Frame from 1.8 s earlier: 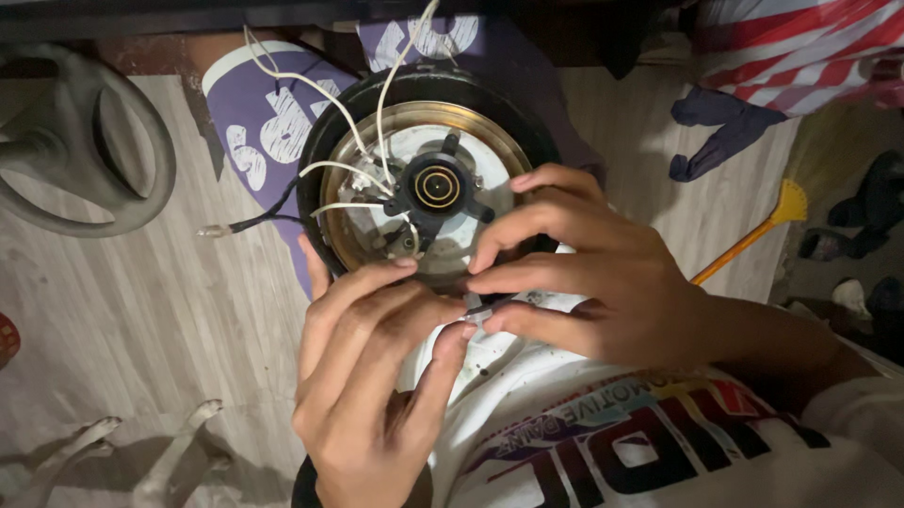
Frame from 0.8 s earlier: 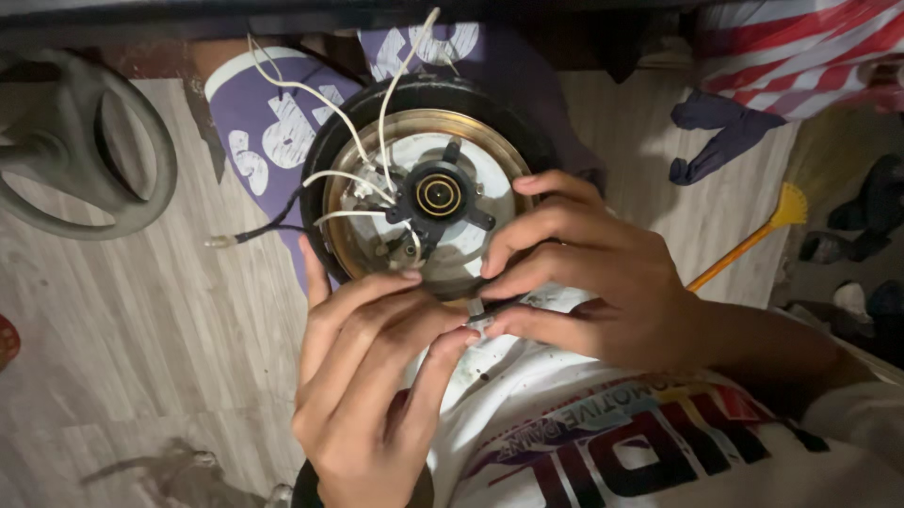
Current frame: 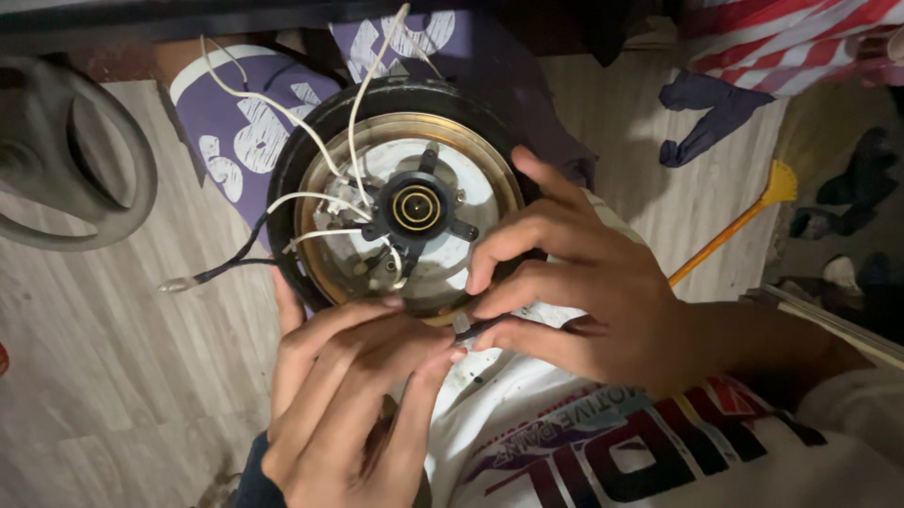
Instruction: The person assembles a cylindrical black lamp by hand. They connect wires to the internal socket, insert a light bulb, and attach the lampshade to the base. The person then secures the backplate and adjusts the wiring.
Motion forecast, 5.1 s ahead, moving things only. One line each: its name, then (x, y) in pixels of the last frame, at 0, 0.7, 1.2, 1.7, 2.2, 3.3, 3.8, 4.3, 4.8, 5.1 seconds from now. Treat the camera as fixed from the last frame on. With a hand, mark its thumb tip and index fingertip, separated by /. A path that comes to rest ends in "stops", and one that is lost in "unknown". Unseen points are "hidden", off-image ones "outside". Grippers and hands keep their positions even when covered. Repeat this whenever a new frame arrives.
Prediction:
left hand: (450, 346)/(440, 332) (441, 342)/(435, 328) (465, 346)/(447, 331) (456, 344)/(443, 332) (471, 358)/(464, 355) (474, 353)/(440, 346) (451, 353)/(442, 350) (456, 351)/(443, 353) (450, 346)/(438, 341) (447, 334)/(436, 325)
right hand: (489, 338)/(487, 317) (480, 328)/(476, 303) (490, 322)/(489, 296) (485, 329)/(481, 306) (481, 340)/(477, 318) (489, 342)/(484, 321) (491, 349)/(490, 320) (495, 351)/(489, 318) (495, 343)/(492, 314) (487, 334)/(491, 302)

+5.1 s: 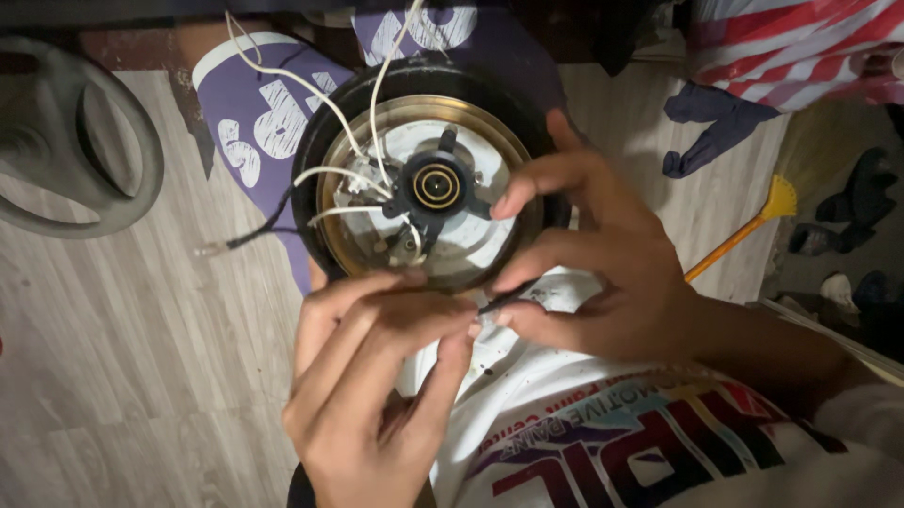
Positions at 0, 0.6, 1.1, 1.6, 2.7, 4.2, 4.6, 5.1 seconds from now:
left hand: (467, 321)/(459, 309) (472, 311)/(453, 298) (492, 315)/(487, 307) (496, 311)/(477, 300) (460, 307)/(418, 267) (473, 315)/(461, 311) (466, 316)/(456, 302) (467, 315)/(456, 291)
right hand: (504, 324)/(509, 291) (506, 313)/(508, 281) (502, 293)/(494, 267) (495, 302)/(501, 268) (498, 321)/(499, 278) (494, 325)/(503, 290) (499, 325)/(500, 285) (500, 332)/(500, 295)

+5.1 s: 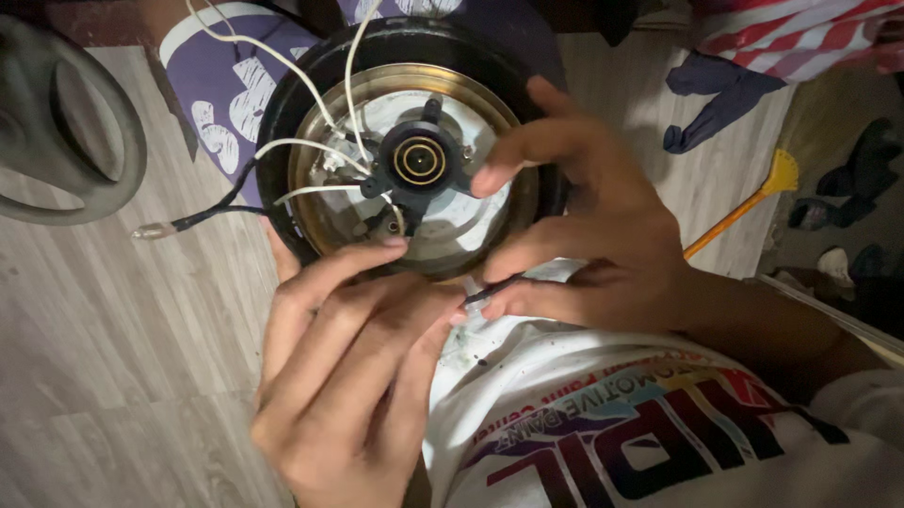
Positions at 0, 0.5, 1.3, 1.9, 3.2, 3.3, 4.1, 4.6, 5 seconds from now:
left hand: (459, 303)/(446, 277) (458, 301)/(447, 273) (457, 306)/(451, 293) (456, 305)/(445, 293) (445, 304)/(453, 283) (452, 312)/(455, 294) (452, 308)/(447, 278) (444, 307)/(448, 291) (462, 313)/(446, 294)

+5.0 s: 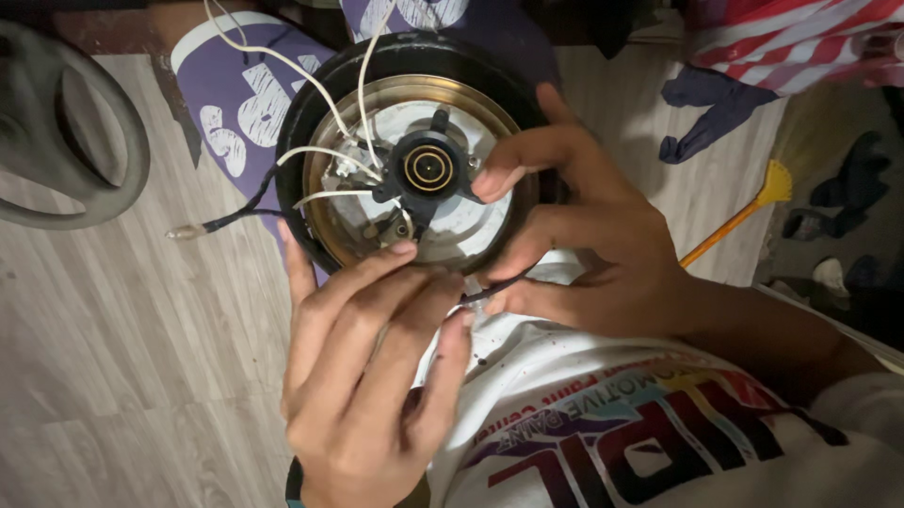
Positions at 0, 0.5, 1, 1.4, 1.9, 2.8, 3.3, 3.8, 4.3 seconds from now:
black cylindrical body with steel interior and wired socket: (421, 169) (424, 171) (430, 170) (430, 165) (428, 167) (432, 163) (436, 163) (414, 200) (429, 185)
left hand: (468, 306)/(453, 287) (462, 310)/(456, 288) (464, 306)/(453, 282) (459, 304)/(454, 279) (456, 295)/(445, 278) (479, 288)/(456, 277) (467, 301)/(461, 280) (462, 335)/(419, 319) (386, 262)/(347, 218)
right hand: (494, 312)/(504, 283) (495, 318)/(502, 281) (499, 317)/(507, 277) (500, 320)/(508, 280) (495, 321)/(512, 282) (502, 307)/(522, 275) (487, 317)/(519, 269) (481, 341)/(474, 301) (513, 289)/(496, 254)

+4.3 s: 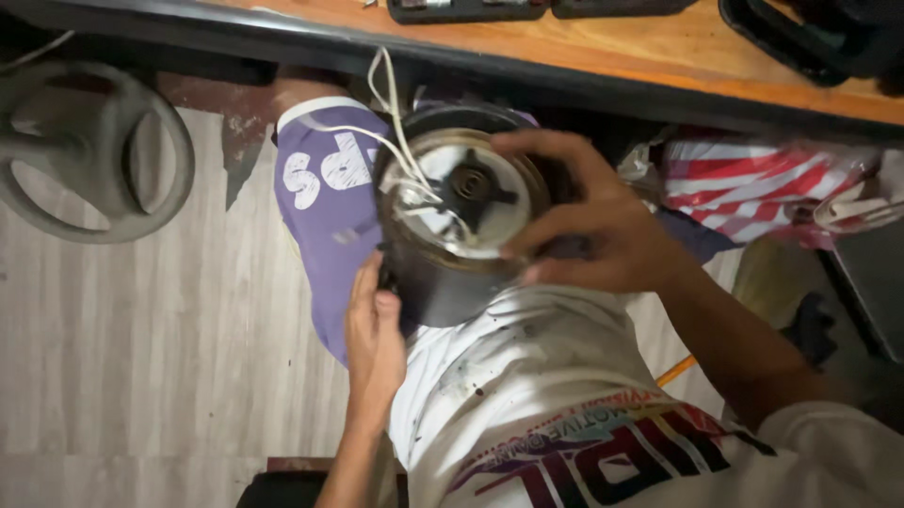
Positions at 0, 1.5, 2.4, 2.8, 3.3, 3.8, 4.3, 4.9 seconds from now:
black cylindrical body with steel interior and wired socket: (459, 219) (369, 244) (361, 246) (355, 237) (410, 221) (455, 223) (446, 218) (431, 215)
left hand: (404, 285)/(373, 248) (222, 286)/(243, 245) (425, 329)/(378, 297) (384, 309)/(353, 273) (491, 368)/(439, 347) (403, 356)/(338, 290) (376, 333)/(320, 316) (398, 359)/(400, 309)
right hand: (524, 287)/(515, 259) (463, 310)/(468, 310) (454, 168)/(407, 202) (453, 169)/(409, 199) (463, 177)/(408, 213) (487, 170)/(425, 198) (458, 198)/(403, 229) (461, 207)/(420, 260)

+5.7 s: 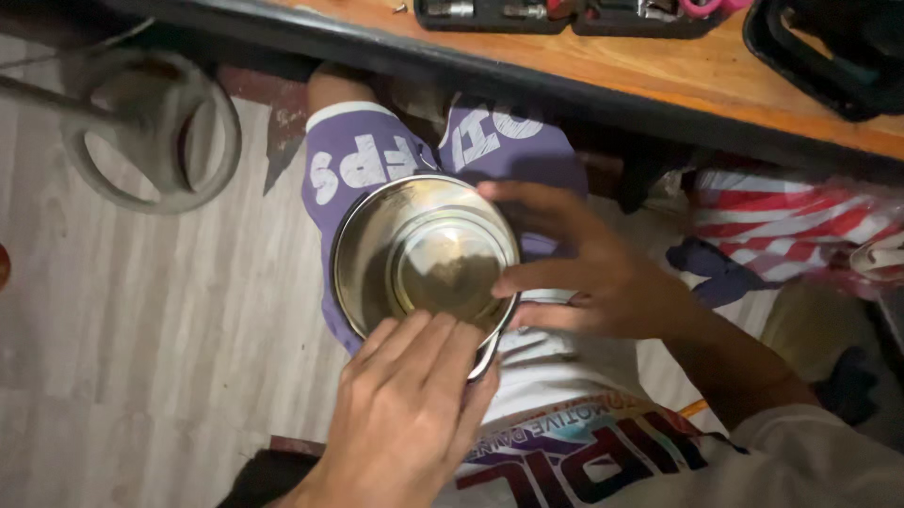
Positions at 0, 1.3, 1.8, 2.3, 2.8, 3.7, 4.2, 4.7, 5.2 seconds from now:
black cylindrical body with steel interior and wired socket: (427, 274) (426, 245) (418, 245) (418, 243) (396, 232) (409, 240) (435, 208) (453, 220) (444, 234)
left hand: (487, 364)/(475, 333) (457, 326)/(471, 300) (447, 334)/(461, 300) (450, 330)/(463, 304) (413, 298)/(401, 269) (409, 291)/(371, 236) (442, 257)/(407, 227) (460, 251)/(441, 223) (423, 260)/(406, 241)
right hand: (510, 332)/(494, 296) (507, 291)/(505, 267) (512, 292)/(502, 275) (505, 333)/(481, 137) (448, 308)/(426, 153) (465, 246)/(464, 217) (465, 236)/(456, 202) (502, 209)/(503, 183) (475, 244)/(473, 205)

